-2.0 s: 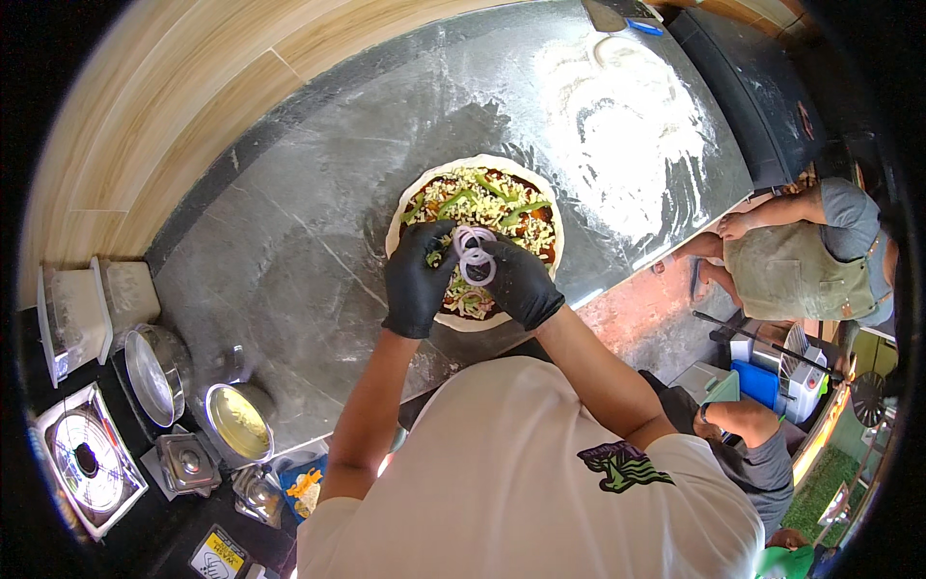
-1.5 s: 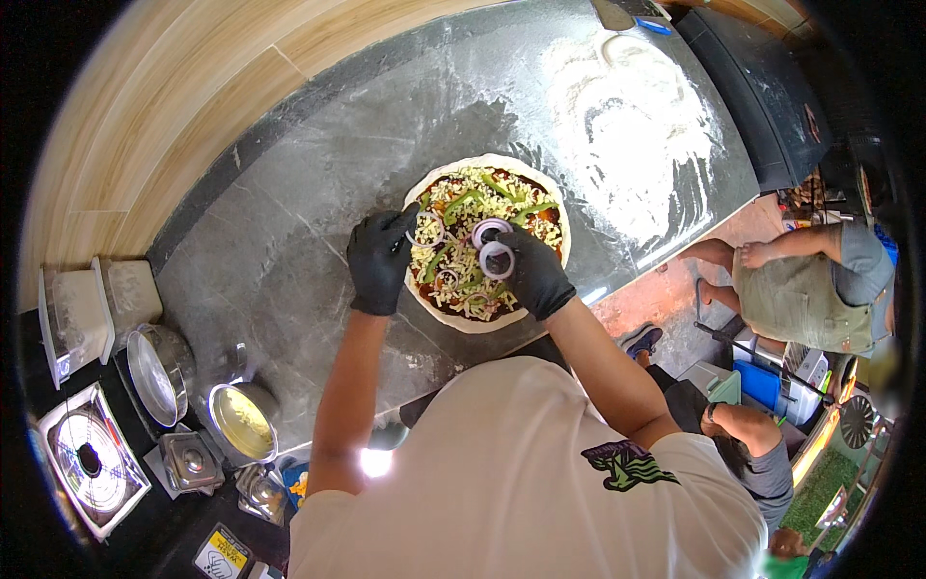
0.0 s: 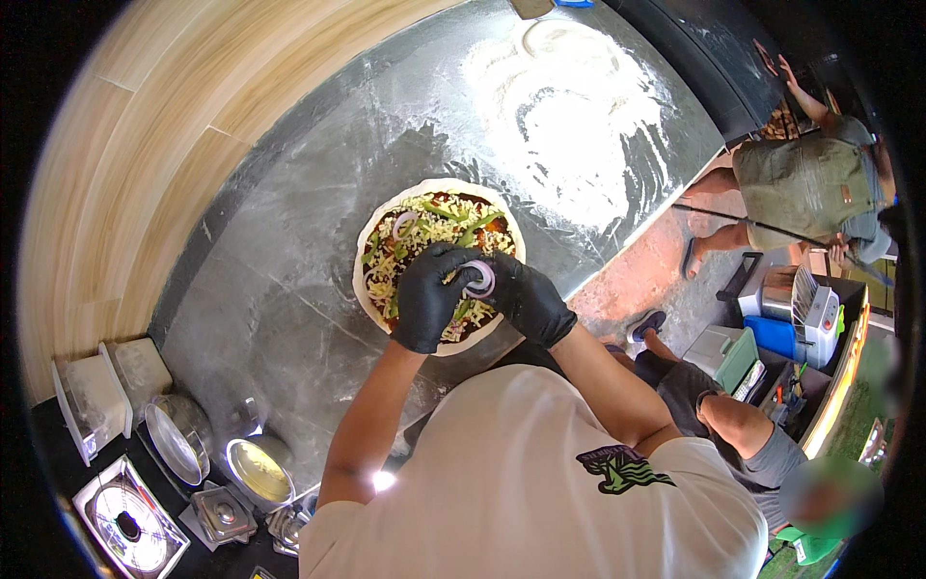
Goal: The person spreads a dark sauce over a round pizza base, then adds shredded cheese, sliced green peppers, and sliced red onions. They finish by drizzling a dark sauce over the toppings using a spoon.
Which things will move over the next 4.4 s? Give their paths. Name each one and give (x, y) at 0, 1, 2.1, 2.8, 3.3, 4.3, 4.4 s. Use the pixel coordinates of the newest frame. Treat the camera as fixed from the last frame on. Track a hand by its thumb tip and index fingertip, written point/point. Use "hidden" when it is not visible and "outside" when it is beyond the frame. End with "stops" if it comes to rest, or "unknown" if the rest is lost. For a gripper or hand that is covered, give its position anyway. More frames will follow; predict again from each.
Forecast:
bunch of sliced red onion rings: (476, 278) (481, 262) (479, 253) (483, 263) (482, 261) hidden hidden
left hand: (472, 273)/(473, 253) (407, 271)/(402, 255) (438, 272)/(436, 257) (457, 278)/(451, 265) (451, 283)/(446, 274) (585, 448)/(590, 444) (598, 463)/(602, 461)
right hand: (491, 271)/(478, 258) (482, 251)/(478, 235) (489, 243)/(488, 244) (486, 253)/(480, 242) (488, 249)/(486, 239) (603, 514)/(603, 511) (597, 548)/(598, 548)

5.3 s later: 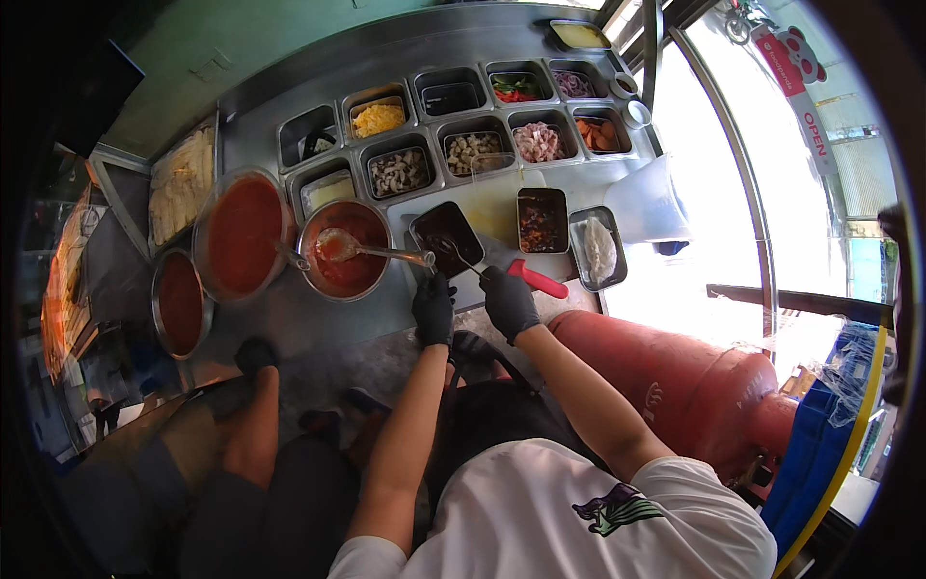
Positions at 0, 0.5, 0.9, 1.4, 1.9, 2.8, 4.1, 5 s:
rectangular steel tub of dark sauce: (447, 239) (443, 281) (442, 270) stops
metal spoon: (460, 256) (456, 287) (474, 286) (561, 230) (551, 241) (556, 217) (556, 237) (557, 228)
left hand: (439, 275)/(444, 278) (439, 318)/(438, 325) (441, 308)/(440, 313) (515, 284)/(506, 270) (516, 251)/(517, 248) (523, 252)/(530, 253) (517, 252)/(520, 247) (517, 253)/(517, 245)
right hand: (487, 286)/(487, 280) (505, 321)/(494, 306) (499, 309)/(494, 304) (580, 257)/(573, 245) (589, 267)/(572, 251) (591, 240)/(578, 222) (595, 256)/(580, 244) (595, 250)/(580, 233)

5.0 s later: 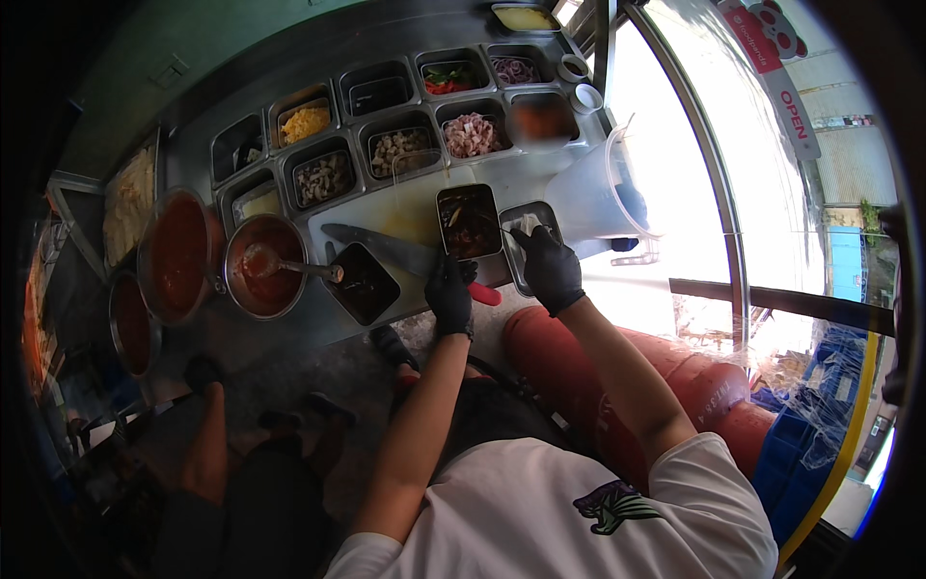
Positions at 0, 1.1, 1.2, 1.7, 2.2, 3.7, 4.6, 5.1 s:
rectangular steel tub of saucy meat pieces: (469, 221) (514, 320) (519, 338) (541, 561) outside outside stops
metal spoon: (489, 227) (517, 339) (521, 357) (519, 562) outside outside outside outside
left hand: (449, 256)/(451, 247) (484, 296)/(469, 296) (493, 313)/(478, 312) (552, 541)/(544, 534) outside outside outside outside
right hand: (532, 251)/(515, 233) (547, 386)/(537, 363) (544, 404)/(539, 383) (506, 577)/(512, 569) outside outside outside outside

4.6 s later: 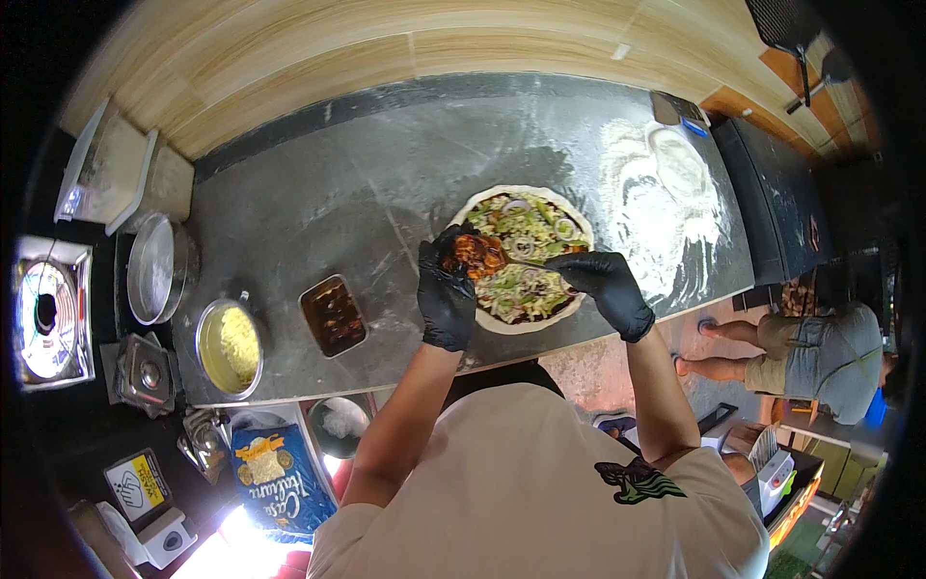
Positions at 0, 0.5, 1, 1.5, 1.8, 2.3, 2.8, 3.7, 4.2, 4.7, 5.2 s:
metal spoon: (514, 262) (565, 262) (572, 243) (573, 274) (560, 295) (555, 282) (550, 261) (568, 234) (581, 247) (585, 262) (584, 270)
left hand: (423, 248)/(446, 228) (536, 274)/(527, 243) (531, 244)/(533, 232) (544, 278)/(552, 260) (520, 300)/(519, 285) (516, 298)/(511, 270) (491, 257)/(484, 243) (534, 229)/(537, 212) (503, 207)/(501, 198) (482, 224)/(480, 206) (561, 270)/(569, 261)
right hand: (562, 276)/(550, 265) (597, 271)/(587, 265) (605, 256)/(596, 249) (606, 283)/(599, 276) (595, 303)/(586, 297) (593, 288)/(584, 281) (585, 269)/(578, 264) (597, 244)/(590, 239) (610, 259)/(603, 252) (615, 280)/(608, 272) (614, 283)/(607, 276)

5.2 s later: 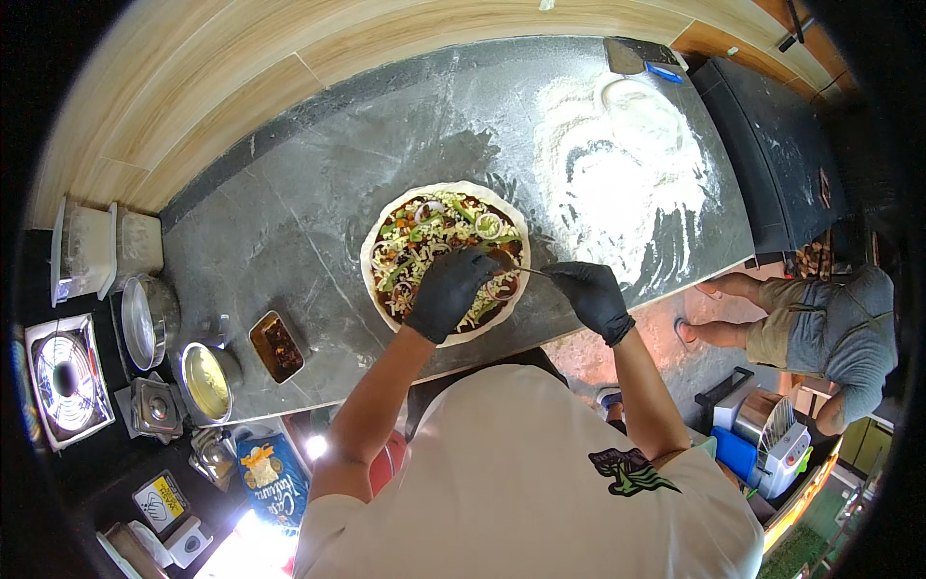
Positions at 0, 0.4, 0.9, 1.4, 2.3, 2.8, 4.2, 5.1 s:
metal spoon: (519, 268) (520, 274) (515, 284) (513, 277) (304, 335) (298, 342) (288, 330) (298, 337)
left hand: (484, 276)/(494, 263) (492, 281)/(501, 268) (483, 221)/(481, 210) (437, 228)/(444, 219) (245, 363)/(249, 337) (258, 359)/(259, 339) (246, 325)/(254, 308) (246, 325)/(251, 308)
right hand: (556, 279)/(549, 271) (554, 283)/(547, 274) (549, 293)/(541, 284) (554, 285)/(542, 276) (333, 330)/(325, 323) (326, 342)/(307, 338) (299, 319)/(298, 314) (305, 324)/(309, 321)

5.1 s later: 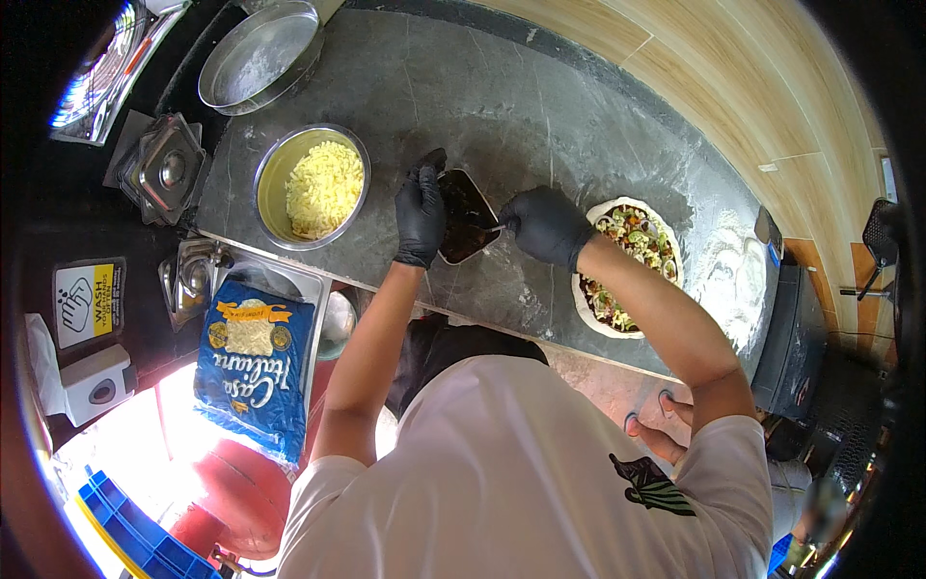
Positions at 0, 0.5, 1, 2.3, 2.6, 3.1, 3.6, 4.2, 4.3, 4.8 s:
metal spoon: (486, 227) (473, 201) (482, 221) (483, 231) (485, 213) (522, 206) (677, 285) (665, 306) stops
left hand: (430, 167)/(439, 156) (421, 167)/(436, 155) (432, 169)/(441, 156) (408, 175)/(428, 163) (379, 200)/(399, 179) (440, 185)/(480, 172) (643, 255)/(641, 242) (622, 266)/(626, 253) (611, 259)/(617, 246) (605, 296)/(612, 287)
right hand: (518, 224)/(513, 224) (519, 213)/(496, 201) (533, 217)/(511, 214) (510, 214)/(506, 215) (515, 202)/(509, 199) (572, 202)/(560, 193) (700, 299)/(697, 292) (684, 318)/(681, 312) stops

